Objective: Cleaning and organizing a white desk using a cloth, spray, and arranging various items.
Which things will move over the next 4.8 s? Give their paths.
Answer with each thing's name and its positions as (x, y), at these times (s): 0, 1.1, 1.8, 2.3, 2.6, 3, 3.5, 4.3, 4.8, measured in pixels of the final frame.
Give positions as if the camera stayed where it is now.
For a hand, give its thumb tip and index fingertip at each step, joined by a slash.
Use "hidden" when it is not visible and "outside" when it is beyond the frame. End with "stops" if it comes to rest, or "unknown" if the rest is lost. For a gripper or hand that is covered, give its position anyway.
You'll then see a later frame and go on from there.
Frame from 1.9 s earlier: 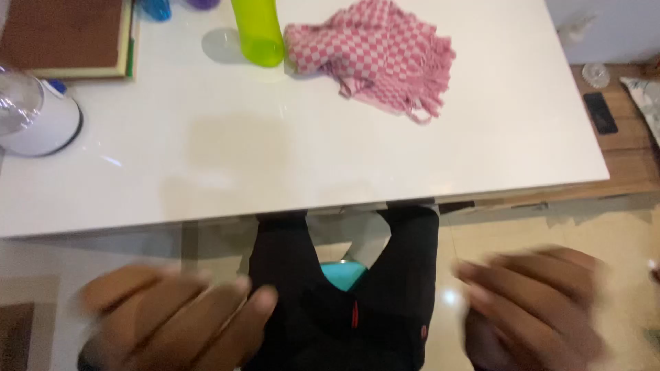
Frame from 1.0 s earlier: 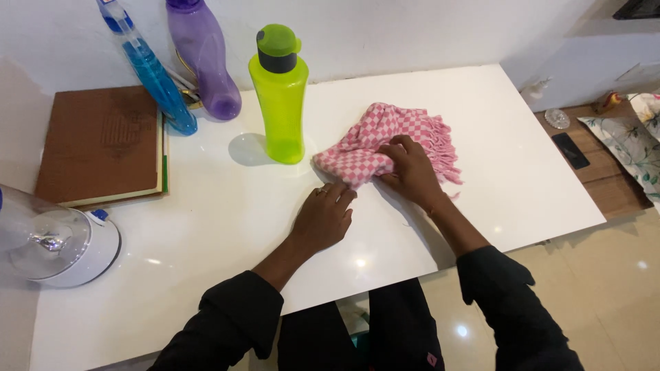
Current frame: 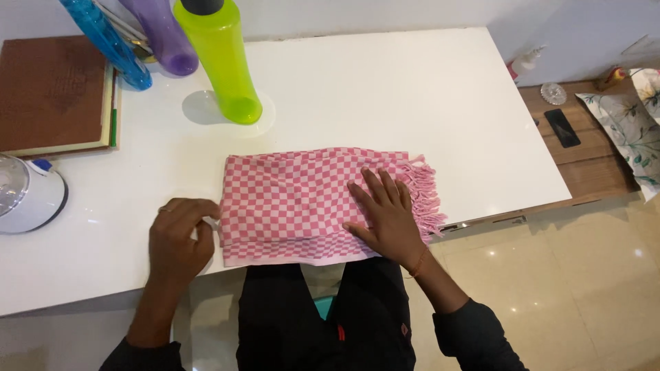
pink checkered cloth: (322, 204) (329, 74) (342, 87) (365, 154) (335, 192) (312, 208) (466, 195) (486, 110) (487, 90)
left hand: (204, 225)/(218, 216) (319, 86)/(305, 52) (336, 97)/(332, 68) (343, 160)/(349, 132) (312, 205)/(316, 171) (291, 221)/(285, 193) (446, 200)/(446, 169) (472, 114)/(475, 87) (475, 91)/(479, 65)
right hand: (345, 227)/(350, 184) (341, 73)/(336, 49) (363, 81)/(368, 55) (380, 155)/(389, 130) (349, 190)/(353, 162) (320, 203)/(318, 178) (470, 189)/(474, 172) (496, 103)/(499, 91) (500, 80)/(499, 68)

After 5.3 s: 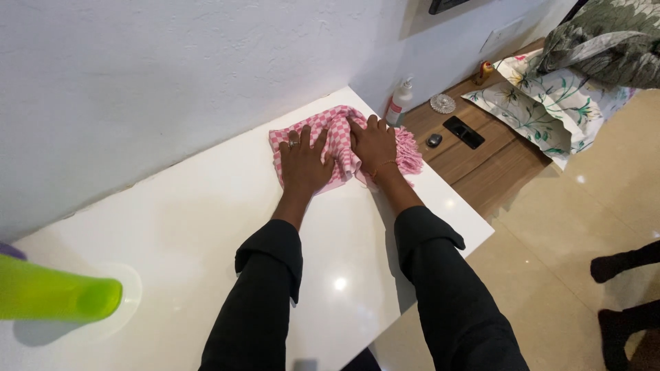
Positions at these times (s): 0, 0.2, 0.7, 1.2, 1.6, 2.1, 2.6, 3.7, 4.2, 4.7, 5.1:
pink checkered cloth: (340, 147) (331, 180) (251, 325) (258, 333) (263, 332) outside stops
left hand: (331, 155)/(322, 128) (321, 188)/(312, 160) (250, 332)/(235, 299) (257, 336)/(243, 302) (266, 332)/(252, 297) outside/(225, 361) outside unknown
right hand: (351, 132)/(350, 116) (342, 166)/(342, 149) (267, 291)/(259, 267) (271, 299)/(254, 275) (280, 301)/(261, 277) outside/(250, 328) outside/(258, 342) outside/(256, 354) outside/(255, 352) outside/(256, 356) outside/(262, 338)

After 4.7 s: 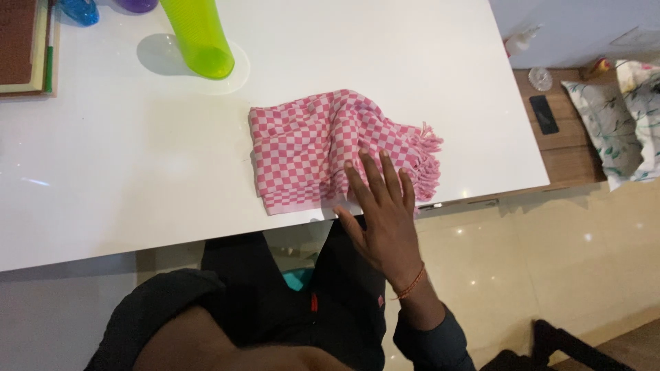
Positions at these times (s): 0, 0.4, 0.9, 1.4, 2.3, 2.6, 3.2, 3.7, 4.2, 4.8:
pink checkered cloth: (338, 150) (338, 150) (348, 147) (343, 143) (134, 194) (128, 149) (117, 90) (140, 116) (249, 177) (414, 194)
right hand: (337, 206)/(351, 161) (351, 194)/(366, 149) (352, 184)/(371, 137) (351, 167)/(367, 128) (139, 212)/(112, 151) (116, 144)/(89, 97) (120, 76)/(87, 27) (133, 100)/(118, 59) (275, 198)/(262, 155) (429, 205)/(444, 176)

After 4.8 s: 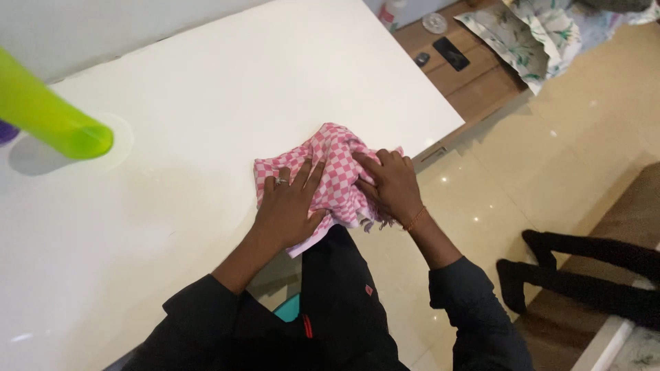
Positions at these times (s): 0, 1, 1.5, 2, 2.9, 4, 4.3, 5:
pink checkered cloth: (335, 182) (396, 72) (367, 24) (362, 18) (330, 97) (262, 167) (251, 128) (257, 56)
left hand: (325, 213)/(321, 161) (383, 80)/(377, 50) (362, 27)/outside (367, 11)/outside (322, 122)/(308, 79) (273, 199)/(234, 147) (260, 152)/(219, 103) (270, 71)/(230, 27)
right hand: (356, 184)/(354, 153) (414, 76)/(420, 49) (381, 15)/outside (374, 23)/(376, 4) (351, 102)/(359, 76) (276, 170)/(274, 131) (261, 125)/(256, 82) (262, 79)/(262, 4)

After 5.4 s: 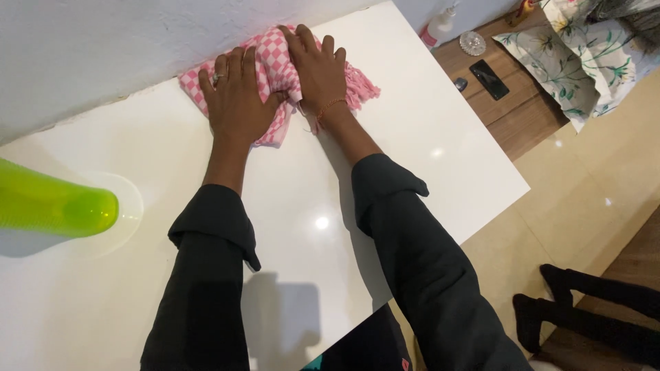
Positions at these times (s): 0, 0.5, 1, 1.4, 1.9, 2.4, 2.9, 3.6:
pink checkered cloth: (276, 82) (283, 117) (287, 250) (267, 227) (231, 128) (220, 109) (232, 125) (231, 281)
left hand: (285, 95)/(247, 49) (291, 142)/(256, 91) (284, 283)/(261, 224) (269, 251)/(239, 203) (235, 139)/(186, 108) (220, 112)/(176, 84) (234, 134)/(191, 101) (223, 314)/(193, 267)
right hand: (287, 81)/(284, 24) (311, 111)/(295, 75) (321, 246)/(301, 213) (281, 217)/(267, 191) (252, 122)/(225, 87) (237, 102)/(217, 68) (239, 129)/(233, 92) (255, 267)/(229, 243)

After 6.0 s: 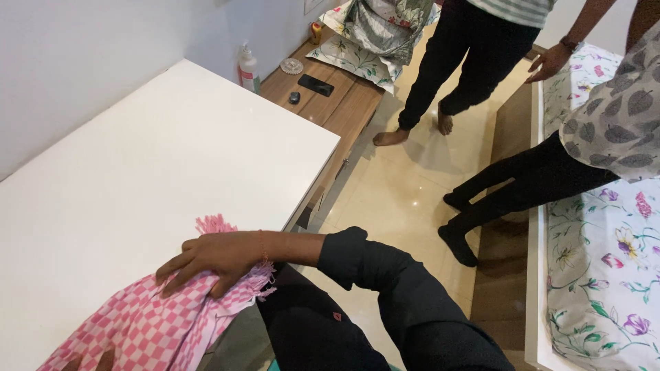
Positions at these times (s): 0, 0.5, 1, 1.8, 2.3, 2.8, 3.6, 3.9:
pink checkered cloth: (155, 319) outside (124, 349) outside outside outside outside (39, 359)
right hand: (212, 300)/(160, 295) (176, 349)/(130, 331) (150, 334)/(114, 317) outside outside outside (3, 311)/outside (75, 330)/(19, 333)

